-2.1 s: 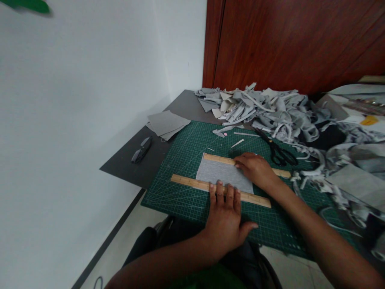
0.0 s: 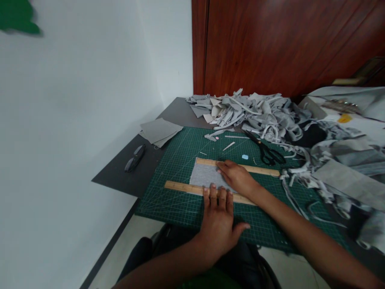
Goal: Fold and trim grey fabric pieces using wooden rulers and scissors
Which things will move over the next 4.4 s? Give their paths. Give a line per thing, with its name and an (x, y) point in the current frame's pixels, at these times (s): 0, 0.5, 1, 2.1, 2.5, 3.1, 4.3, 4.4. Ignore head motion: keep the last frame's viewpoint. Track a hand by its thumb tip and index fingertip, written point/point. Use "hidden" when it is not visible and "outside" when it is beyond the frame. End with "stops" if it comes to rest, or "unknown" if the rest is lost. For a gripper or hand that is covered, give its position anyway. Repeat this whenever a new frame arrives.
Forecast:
left hand: (251, 226)/(232, 193) (251, 226)/(231, 194) (252, 227)/(231, 193) (244, 206)/(231, 197) (230, 175)/(228, 165) (231, 181)/(229, 167) (233, 166)/(231, 165) (232, 165)/(231, 162)
right hand: (220, 171)/(216, 166) (220, 170)/(216, 166) (246, 156)/(245, 158) (238, 199)/(239, 191) (235, 199)/(238, 191) (238, 200)/(238, 190) stops

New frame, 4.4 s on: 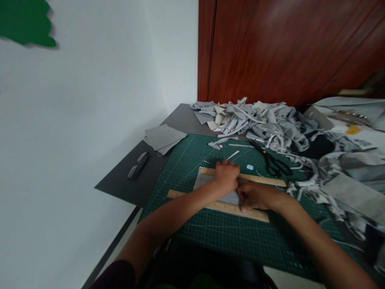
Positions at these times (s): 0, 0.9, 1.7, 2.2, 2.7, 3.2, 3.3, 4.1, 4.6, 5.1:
left hand: (237, 175)/(237, 172) (236, 177)/(241, 181) stops

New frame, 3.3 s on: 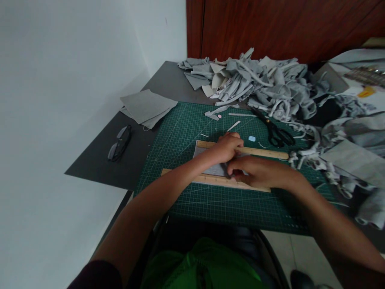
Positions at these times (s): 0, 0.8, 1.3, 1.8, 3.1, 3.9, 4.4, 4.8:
right hand: (236, 179)/(233, 184) (231, 188)/(229, 184) (234, 187)/(231, 183) (235, 182)/(233, 181) (235, 184)/(234, 182) stops

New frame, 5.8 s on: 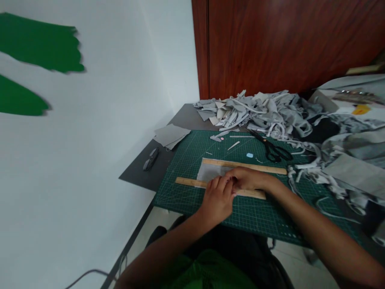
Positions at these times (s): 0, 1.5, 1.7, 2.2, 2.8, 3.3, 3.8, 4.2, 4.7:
left hand: (233, 194)/(232, 185) (234, 193)/(239, 188) (233, 193)/(238, 188) (232, 192)/(238, 187) (233, 192)/(239, 188) (230, 194)/(241, 197) (236, 194)/(241, 187) (232, 190)/(235, 186) (233, 192)/(235, 189)
right hand: (231, 193)/(230, 190) (246, 186)/(241, 178) (247, 187)/(241, 178) (250, 189)/(245, 187) (261, 196)/(256, 196) (260, 193)/(251, 191) stops

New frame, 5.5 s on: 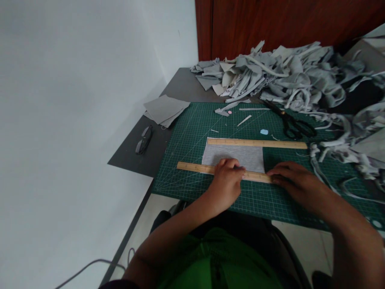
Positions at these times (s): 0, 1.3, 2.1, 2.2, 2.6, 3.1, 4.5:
wooden ruler: (256, 143) (256, 143) (250, 141) (252, 141) (248, 139) stops
left hand: (240, 174)/(247, 177) (235, 177)/(244, 172) (233, 177)/(244, 170) stops
right hand: (274, 177)/(265, 177) (270, 175)/(264, 177) (242, 140)/(236, 142) (240, 141)/(234, 141) (234, 140)/(229, 142) (264, 144)/(263, 139) (256, 144)/(252, 141)

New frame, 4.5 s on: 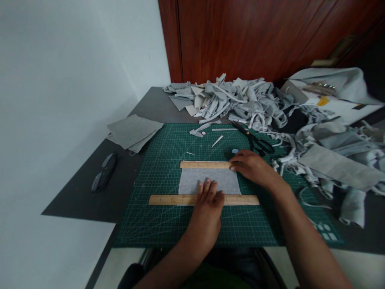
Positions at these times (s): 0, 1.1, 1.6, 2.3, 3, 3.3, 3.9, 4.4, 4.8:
light blue tailor's chalk: (235, 151) (235, 151) (235, 151) (238, 150) (222, 181) (222, 181) (222, 182) (221, 183) (219, 185)
right hand: (233, 166)/(229, 163) (234, 165)/(231, 164) (234, 160)/(232, 158) (236, 153)/(238, 153) (221, 187)/(223, 183) (221, 186)/(223, 184) (221, 187)/(223, 184) (221, 187)/(223, 185) (217, 190)/(221, 188)

